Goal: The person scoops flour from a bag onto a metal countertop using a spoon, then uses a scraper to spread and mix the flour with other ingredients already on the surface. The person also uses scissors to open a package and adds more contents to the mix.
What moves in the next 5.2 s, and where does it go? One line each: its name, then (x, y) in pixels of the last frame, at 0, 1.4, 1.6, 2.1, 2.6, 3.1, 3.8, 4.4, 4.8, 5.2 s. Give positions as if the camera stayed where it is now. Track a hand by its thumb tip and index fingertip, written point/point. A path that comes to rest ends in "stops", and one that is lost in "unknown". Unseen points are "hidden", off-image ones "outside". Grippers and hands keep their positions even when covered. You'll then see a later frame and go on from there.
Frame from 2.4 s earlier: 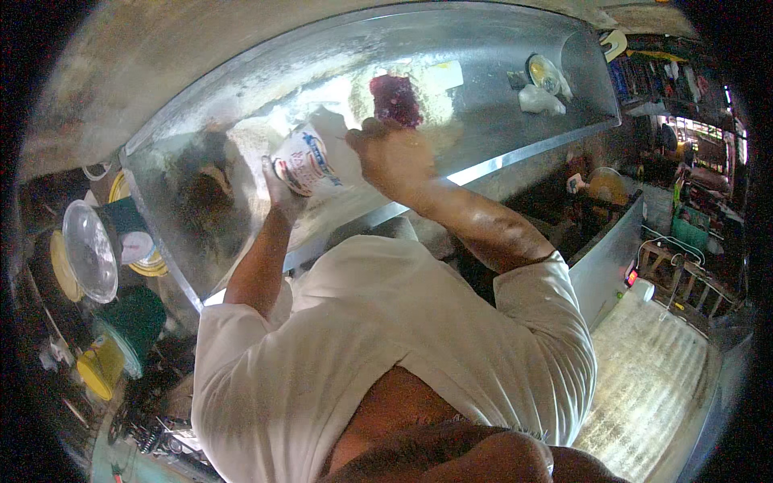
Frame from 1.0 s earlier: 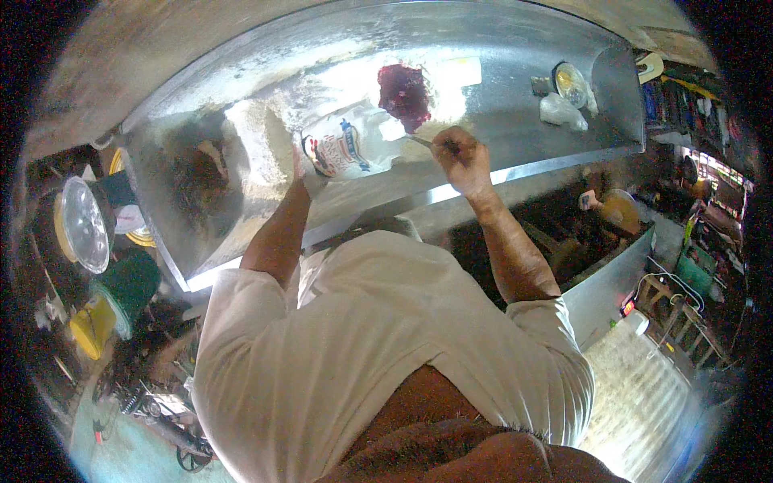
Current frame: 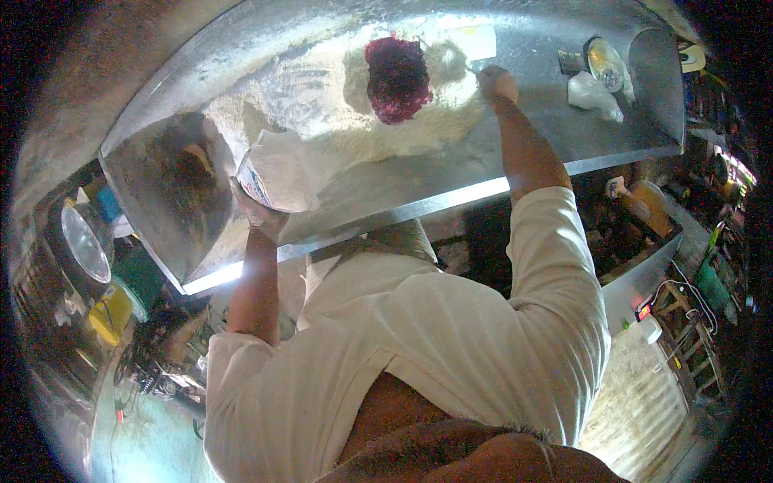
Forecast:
white printed bag of flour: (275, 173) (309, 158) (304, 162) (311, 156) (275, 165) (269, 173) (278, 158) (290, 155) (300, 157) (305, 148)
metal spoon: (464, 66) hidden hidden (347, 148) (402, 131) (378, 69) (387, 80) (321, 148) (333, 163) (348, 142)
left hand: (231, 179)/(264, 154) (251, 157)/(286, 137) (255, 156)/(285, 139) (261, 148)/(292, 134) (224, 174)/(253, 152) (220, 185)/(250, 159) (227, 167)/(257, 141) (238, 154)/(273, 137) (249, 149)/(280, 138) (251, 147)/(281, 134)
right hand: (475, 75)/(484, 74) (360, 144)/(350, 135) (353, 168)/(350, 163) (383, 147)/(382, 142) (420, 123)/(426, 121) (394, 71)/(402, 71) (409, 90)/(414, 93) (374, 147)/(370, 143) (354, 160)/(356, 155) (389, 142)/(389, 140)

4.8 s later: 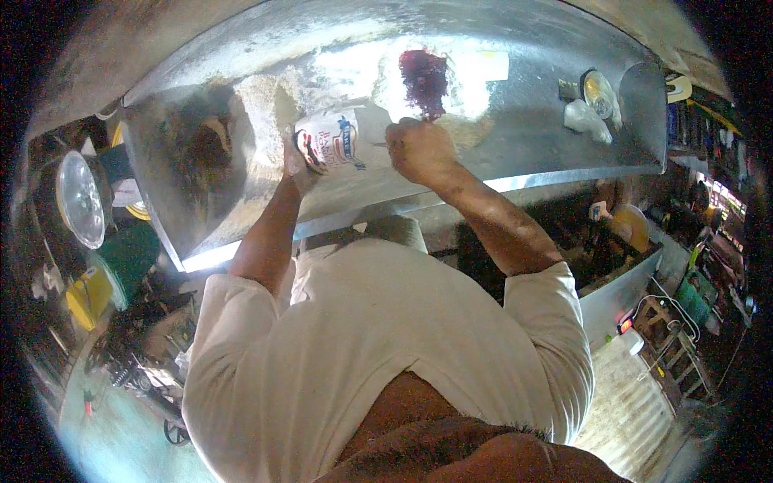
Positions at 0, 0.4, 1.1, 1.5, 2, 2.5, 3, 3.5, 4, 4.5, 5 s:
white printed bag of flour: (333, 141) (336, 135) (281, 147) (257, 154) (207, 184) (186, 193) (152, 217) (148, 238) (146, 230) (160, 227) (171, 209)
metal spoon: (377, 144) (392, 128) (451, 86) (459, 106) (442, 92) (460, 104) (369, 103) (356, 112) (438, 101) (456, 148) (399, 90)
left hand: (286, 124)/(315, 122) (284, 125)/(313, 119) (232, 159)/(261, 136) (215, 177)/(240, 146) (185, 225)/(200, 187) (165, 226)/(180, 190) (136, 249)/(142, 218) (136, 256)/(137, 230) (140, 249)/(142, 221) (148, 247)/(150, 221) (155, 239)/(165, 209)
right hand: (397, 143)/(398, 140) (429, 132)/(428, 131) (467, 94)/(469, 97) (475, 113)/(480, 112) (453, 100)/(453, 102) (478, 116)/(484, 118) (384, 111)/(390, 111) (365, 118)/(371, 117) (450, 115)/(458, 110) (469, 143)/(475, 136) (415, 96)/(416, 95)

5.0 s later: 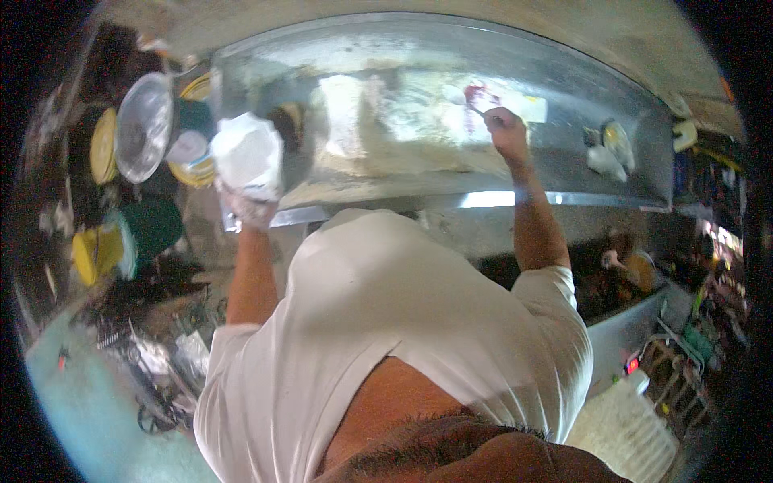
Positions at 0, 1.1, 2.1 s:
white printed bag of flour: (248, 155) (224, 155) (243, 142)
metal spoon: (476, 110) (354, 96) (224, 141)
left hand: (220, 178)/(242, 152) (185, 178)/(206, 146) (198, 145)/(228, 128)
right hand: (488, 116)/(488, 117) (382, 117)/(380, 114) (242, 144)/(243, 138)

